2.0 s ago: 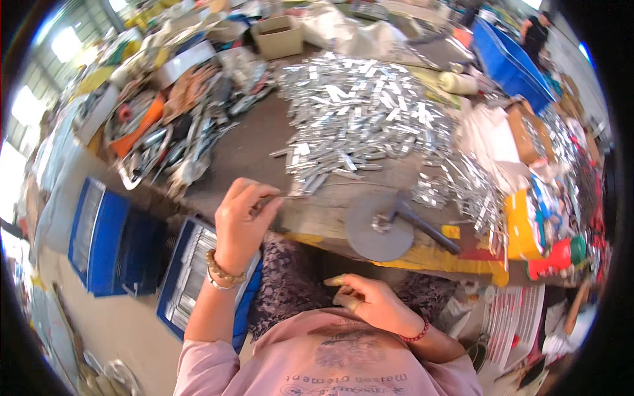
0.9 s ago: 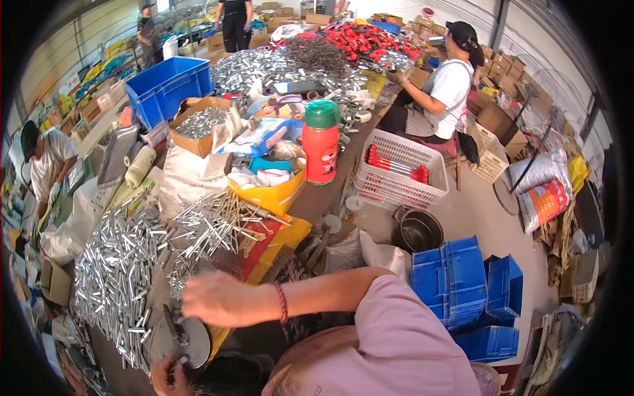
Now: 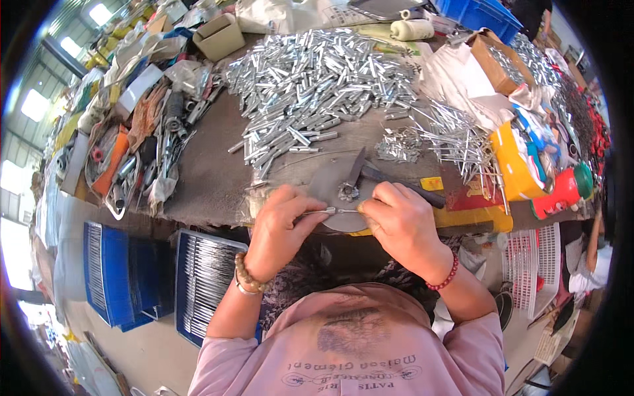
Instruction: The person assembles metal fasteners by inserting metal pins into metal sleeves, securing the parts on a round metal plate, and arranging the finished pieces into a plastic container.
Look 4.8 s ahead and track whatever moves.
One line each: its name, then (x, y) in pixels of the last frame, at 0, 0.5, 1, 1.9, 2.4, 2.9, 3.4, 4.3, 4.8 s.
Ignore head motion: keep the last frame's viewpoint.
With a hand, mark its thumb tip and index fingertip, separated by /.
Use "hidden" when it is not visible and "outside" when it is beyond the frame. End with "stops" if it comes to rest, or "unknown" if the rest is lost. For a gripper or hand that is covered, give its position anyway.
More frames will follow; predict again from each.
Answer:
hammer with dark handle: (388, 179) (388, 179) (388, 179) (388, 179) (388, 179) (388, 179) (388, 179) (388, 179) (401, 194)
silver metal sleeve: (322, 211) (324, 212) (326, 213) (325, 216) (326, 216) (333, 214) (317, 204) (296, 190) (334, 211)
thin metal pin: (348, 211) (348, 211) (350, 211) (363, 211) (361, 212) hidden hidden (319, 188) (366, 210)
left hand: (319, 216)/(319, 204) (321, 220)/(321, 207) (322, 221)/(323, 209) (320, 222)/(322, 211) (322, 221)/(322, 211) (326, 220)/(325, 210) (305, 214)/(300, 210) (290, 194)/(294, 183) (328, 214)/(325, 208)
right hand: (369, 215)/(369, 215) (370, 217)/(366, 213) (370, 217)/(366, 213) (418, 168)/(424, 162) (419, 167)/(422, 161) (355, 215)/(352, 208) (321, 219)/(327, 213) (353, 178)/(354, 176) (406, 210)/(396, 184)

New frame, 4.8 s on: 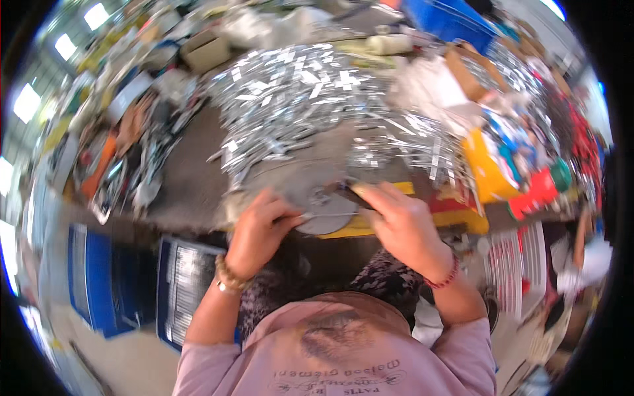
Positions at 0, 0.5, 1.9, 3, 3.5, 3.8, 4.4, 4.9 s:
hammer with dark handle: (359, 195) (329, 209) (361, 183) stops
silver metal sleeve: (300, 217) (302, 219) (297, 216) (293, 220) (286, 220) (279, 218) (297, 220) (296, 223)
thin metal pin: hidden hidden hidden hidden hidden hidden (328, 219) (314, 221)
left hand: (295, 220)/(292, 214) (296, 226)/(295, 217) (294, 224)/(294, 213) (290, 226)/(290, 217) (283, 227)/(283, 218) (282, 221)/(280, 215) (292, 226)/(292, 215) (290, 233)/(291, 219)
right hand: (367, 211)/(354, 186) (358, 232)/(330, 211) (323, 275)/(315, 269) (426, 153)/(415, 157) (408, 175)/(402, 163) (385, 181)/(383, 156) (346, 221)/(338, 216) (332, 225)/(330, 221)

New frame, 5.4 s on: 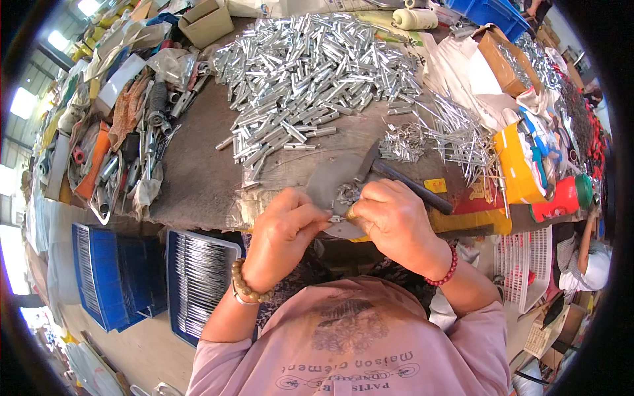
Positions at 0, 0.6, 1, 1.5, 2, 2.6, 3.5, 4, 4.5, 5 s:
hammer with dark handle: (400, 178) (400, 178) (400, 178) (400, 178) (393, 175) (366, 211) (389, 182) stops
silver metal sleeve: (332, 219) (330, 224) (334, 216) (332, 218) (333, 216) (331, 214) (334, 219) (336, 219) (264, 226) (188, 275)
thin metal pin: (346, 220) hidden hidden hidden (365, 215) (354, 217) (357, 232) (353, 248) (292, 262) (203, 281)
left hand: (322, 227)/(324, 215) (324, 229)/(322, 222) (325, 222)/(323, 214) (324, 225)/(323, 217) (324, 223)/(326, 213) (324, 221)/(323, 211) (324, 223)/(326, 207) (329, 235)/(309, 201) (271, 245)/(245, 219) (194, 273)/(186, 273)
right hand: (361, 219)/(360, 218) (348, 206)/(350, 204) (358, 210)/(356, 200) (349, 217)/(349, 208) (403, 195)/(395, 158) (399, 231)/(369, 216) (376, 244)/(380, 239) (364, 267)/(365, 258) (342, 274)/(328, 250) (367, 255)/(361, 239)

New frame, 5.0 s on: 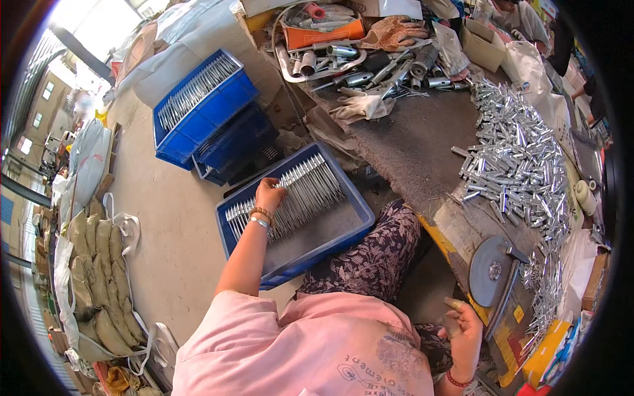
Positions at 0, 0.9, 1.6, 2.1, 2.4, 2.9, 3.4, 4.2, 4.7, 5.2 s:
silver metal sleeve: hidden hidden (468, 212) (473, 226) (475, 211) (466, 201) (455, 199) (479, 235) (470, 271) (470, 261)
thin metal pin: hidden hidden hidden hidden hidden hidden hidden (515, 283) (475, 284) (476, 275)
left hand: (285, 189)/(277, 181) (431, 193)/(435, 180) (458, 216)/(468, 208) (470, 230)/(470, 223) (464, 221)/(473, 211) (462, 205)/(468, 197) (457, 209)/(461, 197) (471, 240)/(487, 232) (464, 274)/(477, 273) (464, 265)/(471, 256)
right hand: (445, 316)/(449, 302) (486, 324)/(486, 321) (481, 315)/(484, 311) (483, 314)/(485, 312) (481, 311)/(486, 310) (484, 316)/(493, 315) (535, 276)/(543, 271) (515, 285)/(520, 280) (476, 297)/(481, 289) (475, 293)/(479, 285)

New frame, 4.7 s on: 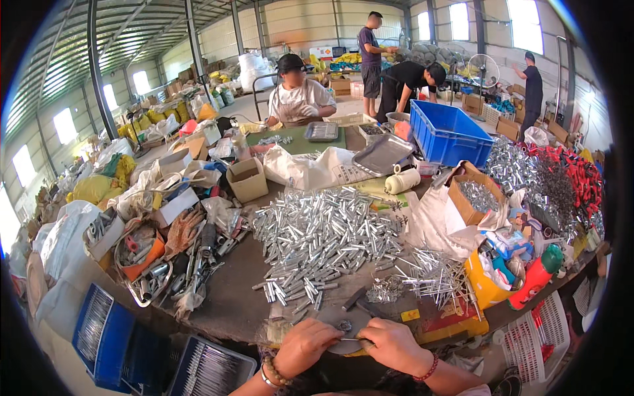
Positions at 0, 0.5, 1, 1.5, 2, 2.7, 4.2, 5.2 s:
left hand: (334, 343)/(341, 335) (329, 339)/(327, 331) (329, 343)/(326, 336) stops
right hand: (364, 343)/(360, 337) (359, 342)/(354, 338) (368, 342)/(366, 339) (365, 340)/(362, 337) (363, 341)/(361, 337) (396, 306)/(398, 299) (401, 306)/(402, 301) (348, 338)/(348, 333)

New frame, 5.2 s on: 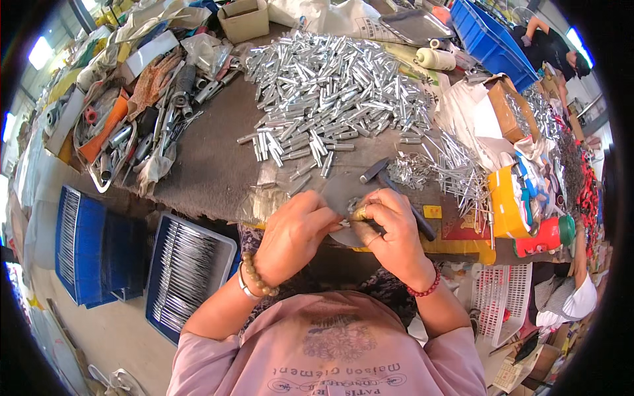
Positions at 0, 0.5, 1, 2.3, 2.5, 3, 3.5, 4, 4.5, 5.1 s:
hammer with dark handle: (394, 190) (394, 192) (395, 197) (392, 206) stops
silver metal sleeve: (342, 225) (344, 221) (342, 220) (339, 225) (340, 222) (312, 220) (173, 270) hidden hidden hidden
thin metal pin: (368, 221) (370, 222) (371, 223) (355, 246) (351, 251) (325, 264) (187, 279) hidden hidden hidden
silver metal sleeve: hidden hidden hidden hidden hidden hidden hidden hidden (291, 176) (312, 215)
left hand: (333, 227)/(335, 217) (333, 224)/(337, 215) (332, 226)/(335, 214) (331, 225)/(338, 209) (325, 236)/(327, 210) (317, 240)/(292, 202) (182, 269)/(170, 266) (165, 259)/(155, 258) (288, 192)/(293, 169) (312, 219)/(313, 204)
right hand: (357, 225)/(361, 218) (399, 215)/(395, 192) (407, 220)/(404, 188) (363, 265)/(368, 255) (358, 272)/(360, 260) (350, 272)/(348, 252) (382, 228)/(378, 213) (372, 240)/(368, 229) (380, 252)/(381, 235) (459, 201)/(461, 197)

